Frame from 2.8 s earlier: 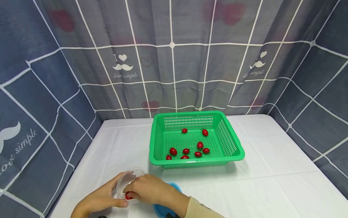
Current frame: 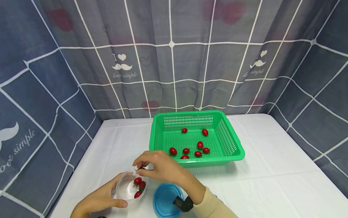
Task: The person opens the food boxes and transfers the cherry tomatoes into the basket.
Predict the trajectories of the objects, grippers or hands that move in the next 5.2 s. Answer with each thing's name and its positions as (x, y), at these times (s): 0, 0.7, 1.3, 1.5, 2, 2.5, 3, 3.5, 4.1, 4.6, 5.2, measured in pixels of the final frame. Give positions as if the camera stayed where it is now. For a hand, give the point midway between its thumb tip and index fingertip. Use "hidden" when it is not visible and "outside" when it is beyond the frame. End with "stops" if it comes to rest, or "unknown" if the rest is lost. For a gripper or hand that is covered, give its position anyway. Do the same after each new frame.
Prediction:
red cherry tomato: (140, 165) (173, 140) (187, 134) (187, 136) stops
red cherry tomato: (138, 181) (138, 181) (138, 181) (138, 181) (138, 181) (138, 181) (138, 181) hidden hidden hidden (129, 197)
right hand: (133, 172) (167, 140) (183, 132) (183, 133) (173, 140) (148, 162) (133, 186) (134, 191) (128, 194) (126, 198) (124, 201)

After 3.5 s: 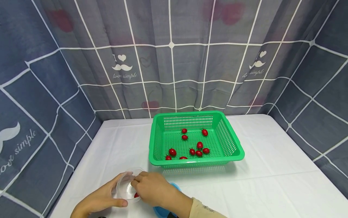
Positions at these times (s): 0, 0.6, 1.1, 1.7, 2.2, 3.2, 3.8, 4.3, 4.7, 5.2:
red cherry tomato: hidden hidden hidden (129, 197) (128, 198) (140, 167) (168, 142) (182, 132) (183, 139) (183, 144)
right hand: (134, 191) (128, 194) (126, 198) (124, 201) (124, 203) (138, 171) (165, 146) (179, 134) (181, 131) (175, 135)

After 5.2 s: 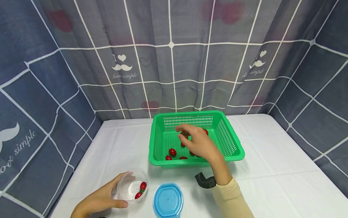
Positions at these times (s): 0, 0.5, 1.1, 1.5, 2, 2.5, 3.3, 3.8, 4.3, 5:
red cherry tomato: (138, 195) (138, 195) (138, 195) hidden hidden hidden hidden hidden (132, 192) (143, 168)
right hand: (175, 135) (153, 154) (131, 188) (132, 198) (131, 200) (131, 199) (129, 200) (129, 200) (129, 197) (139, 173)

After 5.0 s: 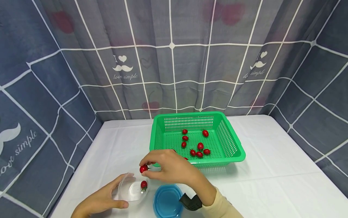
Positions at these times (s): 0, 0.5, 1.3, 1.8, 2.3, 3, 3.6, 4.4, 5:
red cherry tomato: (144, 168) (162, 149) (188, 132) (178, 152) stops
red cherry tomato: (144, 185) (144, 185) (144, 185) (144, 185) (144, 185) (144, 185) hidden hidden (133, 198)
right hand: (139, 174) (158, 153) (185, 134) (187, 134) (176, 140) (144, 169) (136, 188) (139, 195) (130, 200)

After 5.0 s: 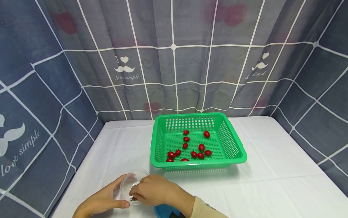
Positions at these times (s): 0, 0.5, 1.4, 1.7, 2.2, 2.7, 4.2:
red cherry tomato: (134, 198) (134, 195) (131, 190) (132, 182) (148, 158) (169, 141) (188, 148)
right hand: (131, 201) (131, 203) (130, 198) (128, 189) (145, 162) (165, 145) (186, 132)

